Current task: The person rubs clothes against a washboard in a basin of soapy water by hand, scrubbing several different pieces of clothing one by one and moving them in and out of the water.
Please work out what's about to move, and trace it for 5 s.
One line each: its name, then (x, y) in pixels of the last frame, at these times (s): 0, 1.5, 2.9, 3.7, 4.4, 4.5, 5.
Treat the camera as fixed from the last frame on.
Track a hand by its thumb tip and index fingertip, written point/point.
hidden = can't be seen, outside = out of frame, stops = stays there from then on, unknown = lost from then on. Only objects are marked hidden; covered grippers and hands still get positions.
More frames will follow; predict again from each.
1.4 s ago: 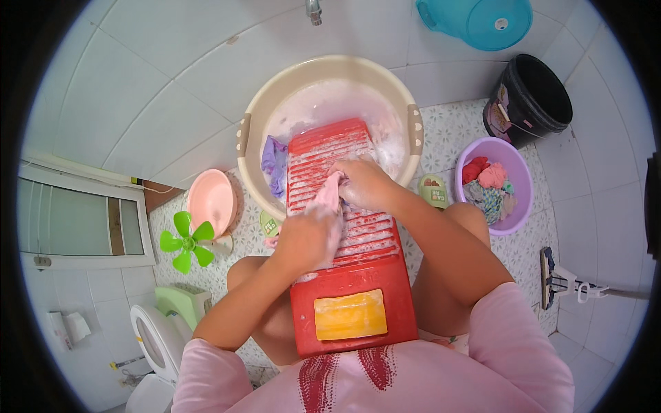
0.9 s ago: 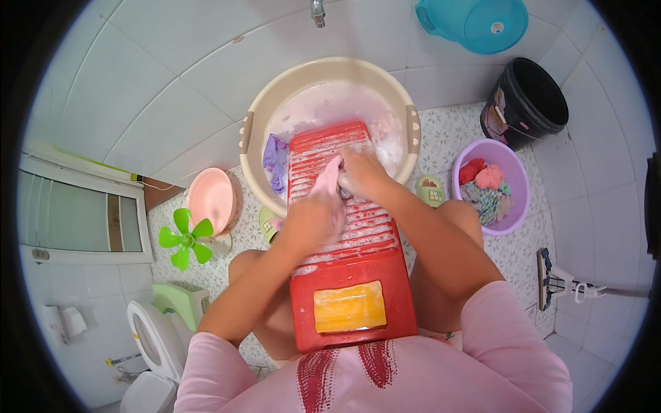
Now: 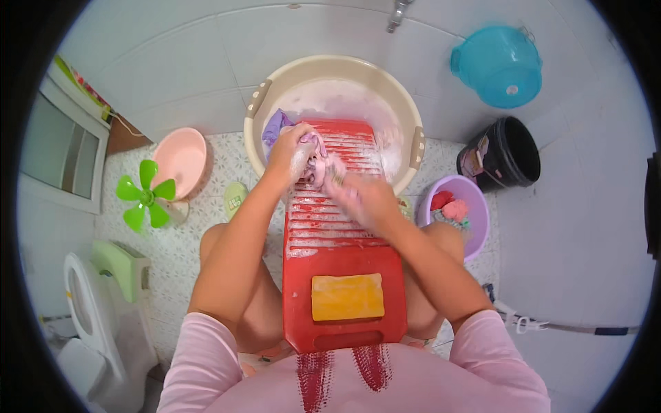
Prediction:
pink printed garment: (325, 168) (336, 163) (337, 153) (343, 165) (333, 188) (330, 192) (333, 176)
left hand: (311, 146)/(314, 139) (322, 172)/(322, 163) (323, 160)/(319, 154) (327, 152)/(341, 145) (333, 193)/(338, 178) (326, 195)/(331, 180) (326, 181)/(312, 162)
right hand: (332, 195)/(339, 183) (348, 153)/(358, 162) (345, 135)/(358, 139) (381, 148)/(383, 145) (369, 162)/(375, 155) (357, 192)/(360, 184) (357, 173)/(361, 170)

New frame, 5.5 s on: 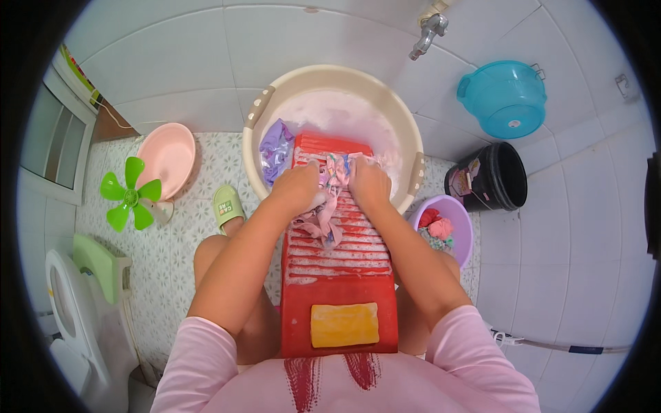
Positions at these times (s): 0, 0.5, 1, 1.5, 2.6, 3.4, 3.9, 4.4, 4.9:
pink printed garment: (330, 190) (339, 201) (345, 189) (334, 192) (331, 191) (345, 197) (326, 182) (339, 187) (342, 191)
left hand: (325, 196)/(312, 173) (328, 182)/(333, 169) (346, 166)/(341, 158) (329, 163)/(323, 155) (331, 160)/(321, 153) (354, 232)/(348, 226) (313, 146)/(298, 142) (335, 181)/(332, 179) (328, 166)/(332, 159)
right hand: (357, 161)/(362, 165) (362, 222)/(373, 225) (363, 182)/(364, 182) (353, 186)/(358, 184) (354, 186)/(351, 184) (360, 181)/(364, 178) (362, 177)/(367, 177) (339, 219)/(345, 227) (367, 172)/(357, 163)

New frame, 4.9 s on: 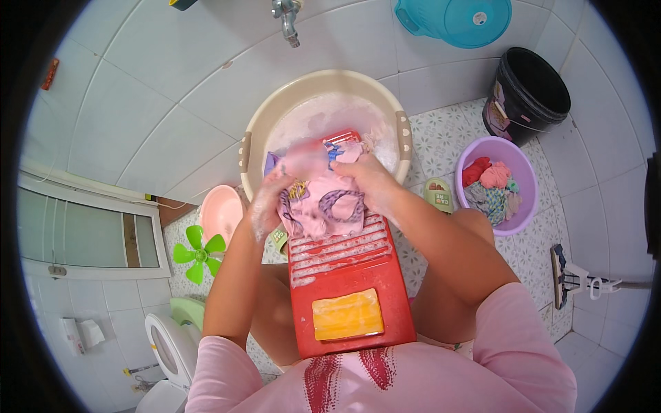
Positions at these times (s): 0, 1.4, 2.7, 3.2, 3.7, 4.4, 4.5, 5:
pink printed garment: (321, 190) (304, 187) (326, 191) (337, 177) (342, 212) (334, 176) (329, 171) (347, 191)
left hand: (297, 175)/(306, 166) (308, 215)/(305, 186) (308, 219)/(301, 200) (323, 167)/(321, 157) (338, 219)/(331, 210) (331, 196)/(323, 165) (320, 184)/(311, 157) (336, 203)/(322, 176)
right hand: (330, 164)/(323, 160) (327, 151)/(303, 152) (340, 160)/(337, 163) (334, 153)/(340, 151) (340, 206)/(348, 205) (334, 167)/(336, 158) (331, 156)/(335, 147) (350, 179)/(362, 165)

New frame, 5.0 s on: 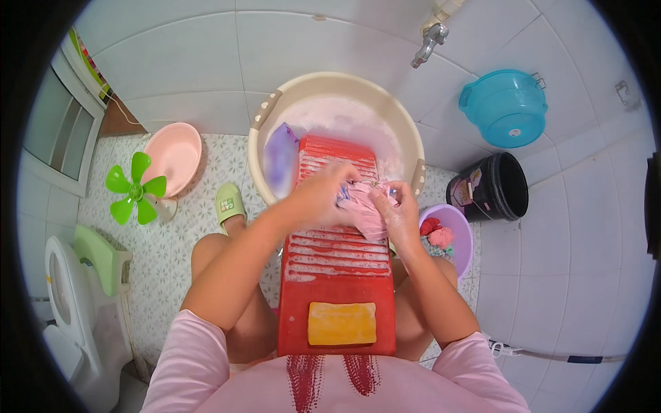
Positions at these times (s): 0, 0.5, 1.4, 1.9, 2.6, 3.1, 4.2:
pink printed garment: (365, 205) (341, 179) (329, 181) (342, 192) (351, 201) (340, 199) (357, 186)
left hand: (351, 212)/(350, 182) (320, 172)/(335, 154) (316, 183)/(322, 174) (313, 189)/(319, 179) (344, 234)/(340, 219) (339, 202)/(330, 200) (352, 181)/(348, 177)
right hand: (372, 197)/(382, 188) (347, 208)/(360, 161) (325, 215)/(334, 214) (357, 185)/(370, 187) (346, 222)/(354, 212) (356, 186)/(356, 178) (371, 164)/(372, 162)

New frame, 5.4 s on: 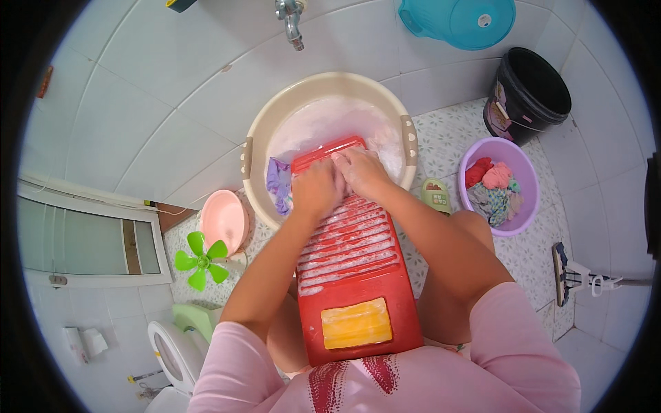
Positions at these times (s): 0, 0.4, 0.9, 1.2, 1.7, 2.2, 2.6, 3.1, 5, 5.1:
pink printed garment: (340, 179) (332, 192) (338, 203) (328, 179) (320, 202) (322, 214) (314, 217) (342, 184) (334, 192) (332, 191)
left hand: (339, 173)/(331, 174) (331, 176)/(323, 177) (341, 209)/(334, 211) (324, 170)/(314, 172) (303, 222)/(299, 202) (301, 222)/(295, 197) (295, 231)/(284, 218) (342, 172)/(335, 169) (336, 155)/(325, 162) (331, 154)/(320, 162)
right hand: (335, 155)/(341, 162) (324, 169)/(329, 173) (328, 178)/(335, 181) (339, 165)/(343, 161) (348, 197)/(335, 185) (341, 210)/(335, 204) (349, 191)/(338, 185) (350, 177)/(348, 174) (351, 158)/(350, 150) (345, 159)/(345, 150)

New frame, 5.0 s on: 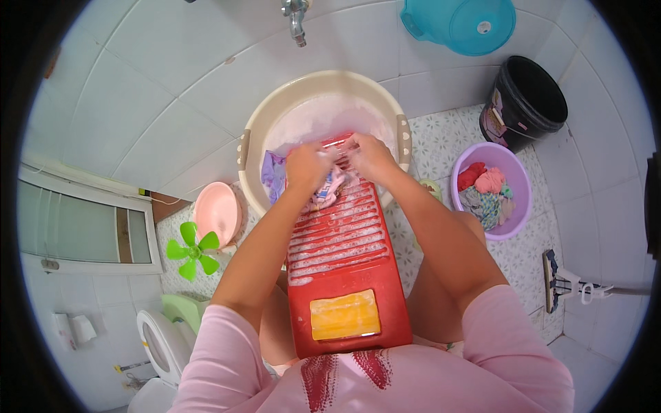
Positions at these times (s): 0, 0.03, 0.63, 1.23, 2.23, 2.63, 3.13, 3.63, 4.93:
pink printed garment: (326, 186) (325, 185) (336, 168) (327, 204) (313, 198) (305, 162) (318, 192) (311, 157) (311, 172)
left hand: (330, 150)/(319, 156) (325, 148)/(314, 156) (319, 197)/(324, 172) (305, 192)/(309, 186) (290, 173)/(295, 168) (290, 170)/(294, 163) (293, 166)/(297, 160) (289, 167)/(291, 162) (293, 177)/(298, 168)
right hand: (345, 153)/(344, 145) (339, 154)/(339, 145) (334, 152)/(325, 146) (332, 222)/(328, 206) (319, 203)/(315, 190) (316, 167)/(312, 151) (314, 202)/(317, 187) (321, 156)/(325, 145) (314, 175)/(322, 166)

